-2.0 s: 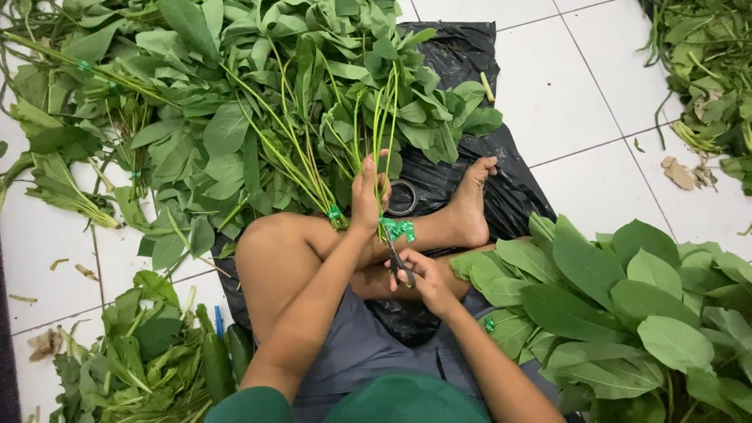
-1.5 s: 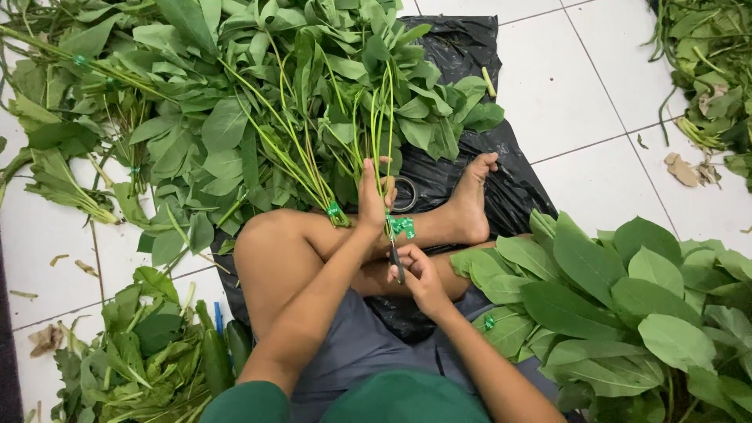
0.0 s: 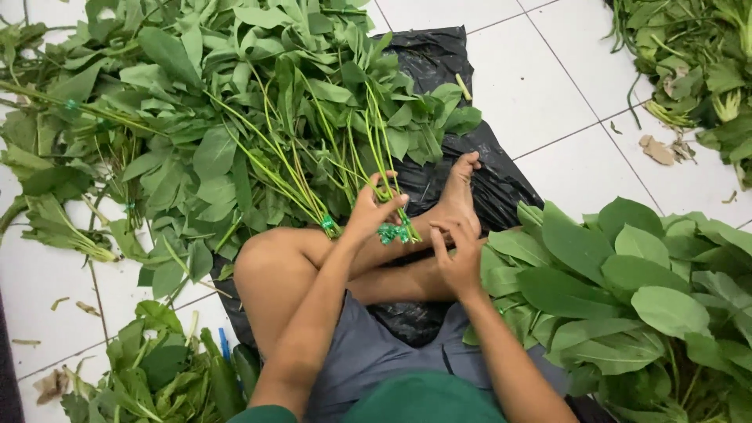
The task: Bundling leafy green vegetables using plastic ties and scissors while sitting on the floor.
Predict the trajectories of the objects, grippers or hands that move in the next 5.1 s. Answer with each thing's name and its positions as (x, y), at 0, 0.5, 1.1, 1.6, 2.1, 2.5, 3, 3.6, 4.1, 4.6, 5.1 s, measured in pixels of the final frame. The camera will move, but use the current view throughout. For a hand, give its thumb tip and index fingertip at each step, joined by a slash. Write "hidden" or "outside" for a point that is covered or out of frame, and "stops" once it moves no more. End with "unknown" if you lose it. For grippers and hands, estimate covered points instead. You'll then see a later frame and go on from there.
small scissors: (422, 197) (415, 172) stops
leafy bunch with several green stems: (367, 135) (372, 135) (349, 137) (339, 140) (343, 143) (352, 138) (335, 126) (511, 151) (716, 268) (738, 314) (699, 300)
left hand: (405, 198)/(394, 175) (427, 209)/(405, 197) (407, 193)/(379, 189) (373, 176)/(357, 174) (382, 186)/(368, 183) (398, 197)/(384, 196) (438, 244)/(425, 194) (586, 246)/(609, 158) outside outside outside
right hand: (432, 230)/(429, 224) (428, 230)/(430, 226) (402, 252)/(412, 233) (401, 240)/(409, 233) (399, 239)/(415, 217) (426, 211)/(413, 217) (421, 249)/(416, 254) (660, 335)/(649, 307) outside outside outside

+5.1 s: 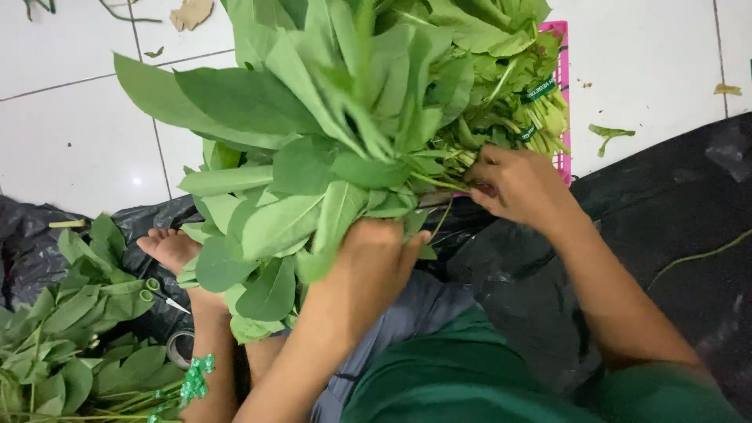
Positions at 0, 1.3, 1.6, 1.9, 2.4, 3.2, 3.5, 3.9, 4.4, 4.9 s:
small scissors: (160, 295) (160, 295) (160, 295) (160, 295) (130, 302) (128, 272) (127, 259) (126, 245) (145, 387) (122, 402)
leafy bunch with several green stems: (347, 135) (287, 183) stops
leafy bunch with green and brown stems: hidden outside outside outside outside outside outside outside outside (10, 345)
green plastic tie: hidden (95, 397) (92, 393) (90, 389) (86, 382) (96, 386) (103, 380) (103, 381) (117, 370) (137, 352)
left hand: (421, 235)/(397, 211) (71, 401)/(63, 407) (87, 390)/(46, 404) (68, 374)/(73, 383) (55, 386)/(77, 372) (80, 385)/(79, 373) (82, 384)/(89, 366) (76, 386)/(89, 365) (84, 375)/(107, 353) (107, 356)/(130, 337)
right hand: (468, 193)/(479, 182) (155, 391)/(136, 386) (146, 367)/(142, 360) (120, 297)/(97, 293) (113, 295)/(103, 302) (163, 275)/(147, 280) (165, 277)/(159, 276) (158, 251)/(127, 234) (129, 406)/(147, 390) (106, 409)/(136, 404)

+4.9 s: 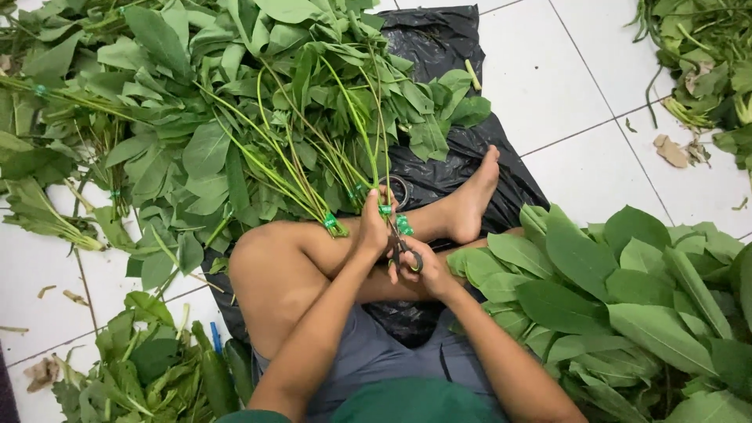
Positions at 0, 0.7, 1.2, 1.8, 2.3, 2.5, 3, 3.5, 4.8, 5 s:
small scissors: (399, 249) (393, 250) (437, 209) (455, 214) stops
leafy bunch with green and brown stems: (356, 118) (357, 122) (353, 118) (360, 122) (357, 126) (358, 125) (361, 120) (363, 123) (367, 127) (368, 128)
green plastic tie: (385, 210) (386, 211) (390, 210) (394, 209) (399, 215) (399, 212) (411, 203) (411, 204) (418, 218) (418, 219)
left hand: (374, 190)/(392, 197) (370, 190)/(393, 201) (392, 197)/(393, 195) (390, 196)/(398, 199) (395, 204)/(405, 201) (394, 207)/(405, 204) (404, 205)/(404, 204) (403, 209)/(408, 204) (405, 221)/(404, 216) (403, 222)/(403, 217)
right hand: (406, 248)/(393, 255) (391, 257)/(392, 249) (435, 231)/(442, 232) (446, 231)/(463, 218) (405, 239)/(411, 227) (400, 240)/(406, 226) (415, 228)/(419, 217) (428, 222)/(430, 214) (423, 222)/(423, 218) (421, 223)/(421, 219)

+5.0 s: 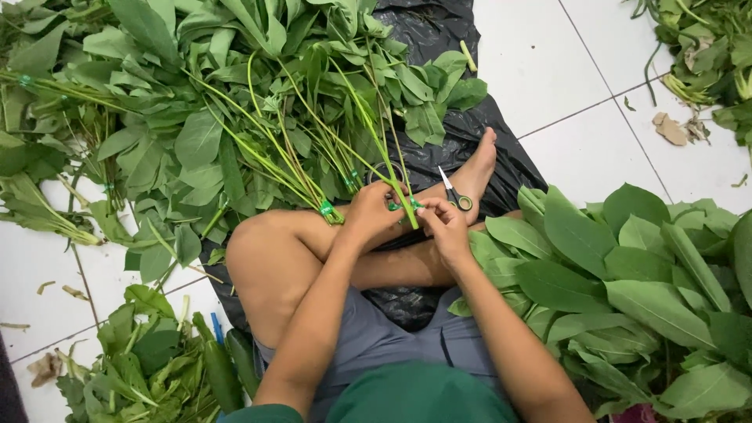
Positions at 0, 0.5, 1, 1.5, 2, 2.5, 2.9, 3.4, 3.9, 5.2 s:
leafy bunch with green and brown stems: (362, 112) (373, 109) (348, 100) (346, 96) (348, 96) (373, 106) (384, 132) (511, 195) (613, 263) (393, 263)
green plastic tie: (415, 204) (439, 194) (426, 202) (389, 205) (396, 210) hidden hidden hidden hidden hidden
left hand: (400, 208)/(400, 203) (401, 198)/(392, 172) (382, 175)/(364, 159) (381, 191)/(358, 160) (380, 185)/(361, 162) (404, 193)/(396, 183) (402, 205)/(395, 193) (522, 309)/(518, 299) (462, 253)/(529, 242) (257, 75)/(273, 28)
right hand: (418, 209)/(419, 205) (442, 198)/(441, 197) (432, 204)/(431, 206) (382, 215)/(383, 209) (388, 212)/(406, 218) (406, 207)/(399, 218) (417, 282)/(418, 278) (520, 336)/(531, 330) (553, 362)/(562, 356) (427, 366)/(434, 362)

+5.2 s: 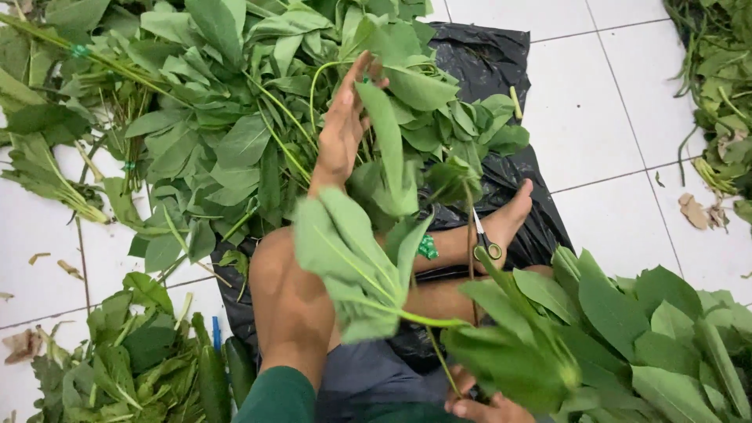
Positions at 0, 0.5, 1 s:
left hand: (350, 98)/(367, 56) (355, 102)/(370, 75) (425, 161)/(437, 158)

